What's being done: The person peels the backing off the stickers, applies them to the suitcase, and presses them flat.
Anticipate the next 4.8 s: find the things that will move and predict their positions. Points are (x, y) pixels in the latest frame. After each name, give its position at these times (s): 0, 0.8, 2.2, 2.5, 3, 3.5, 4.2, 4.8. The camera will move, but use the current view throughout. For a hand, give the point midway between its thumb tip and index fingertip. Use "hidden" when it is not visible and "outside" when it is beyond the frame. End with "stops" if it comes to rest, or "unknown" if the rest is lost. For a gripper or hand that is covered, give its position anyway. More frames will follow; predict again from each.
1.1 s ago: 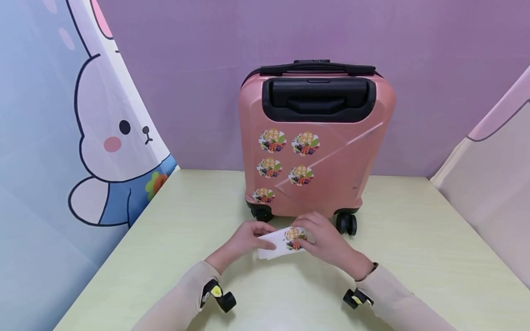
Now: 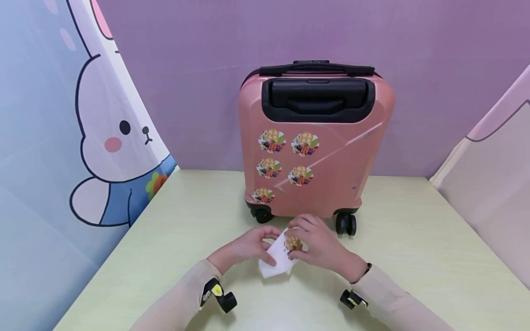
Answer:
left hand: (279, 251) (276, 240) (278, 239) (277, 240) (276, 238) (275, 240) stops
right hand: (285, 247) (282, 242) (288, 246) (289, 248) (290, 242) (293, 242) (297, 242) (299, 240)

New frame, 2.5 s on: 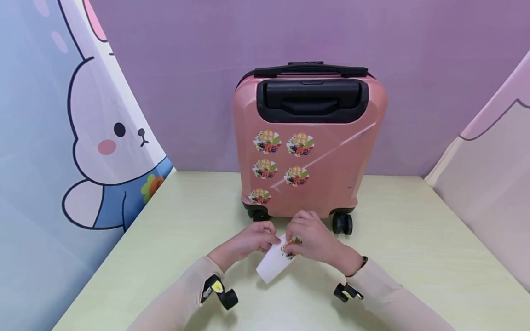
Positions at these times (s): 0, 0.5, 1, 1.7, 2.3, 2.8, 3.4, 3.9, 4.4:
round fruit-pattern sticker: (291, 246) (291, 250) (292, 252) (294, 249) (298, 248) (300, 246) (303, 241) (305, 239) (306, 233)
right hand: (286, 248) (287, 242) (289, 242) (293, 242) (296, 240) (300, 238) (305, 232) (306, 229) (306, 224)

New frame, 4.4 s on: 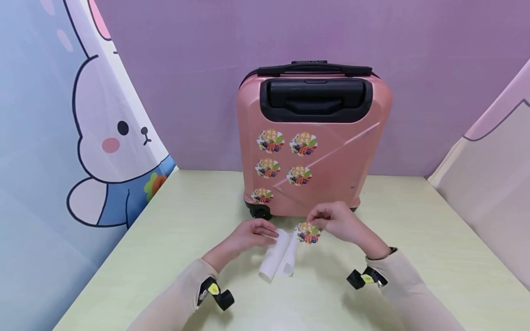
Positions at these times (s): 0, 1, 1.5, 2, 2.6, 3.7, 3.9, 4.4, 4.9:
round fruit-pattern sticker: (308, 233) (300, 223) (297, 223) (296, 219) (294, 211) (290, 203) stops
left hand: (273, 236) (285, 223) (284, 223) (282, 221) (281, 217) (279, 213) stops
right hand: (309, 223) (304, 215) (302, 213) (302, 210) (301, 206) (296, 202) (296, 203) (294, 204) (296, 208)

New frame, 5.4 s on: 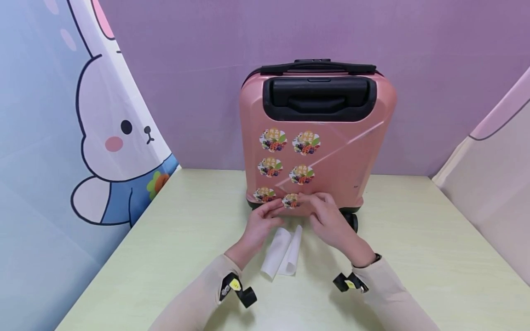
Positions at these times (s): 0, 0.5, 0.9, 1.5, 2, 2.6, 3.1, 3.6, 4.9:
left hand: (281, 211) (282, 212) (282, 211) (282, 211) (284, 210) (282, 211) (280, 212) (280, 212) (268, 213)
right hand: (304, 207) (302, 211) (302, 212) (299, 212) (298, 213) (303, 205) (299, 205) (300, 199) (286, 209)

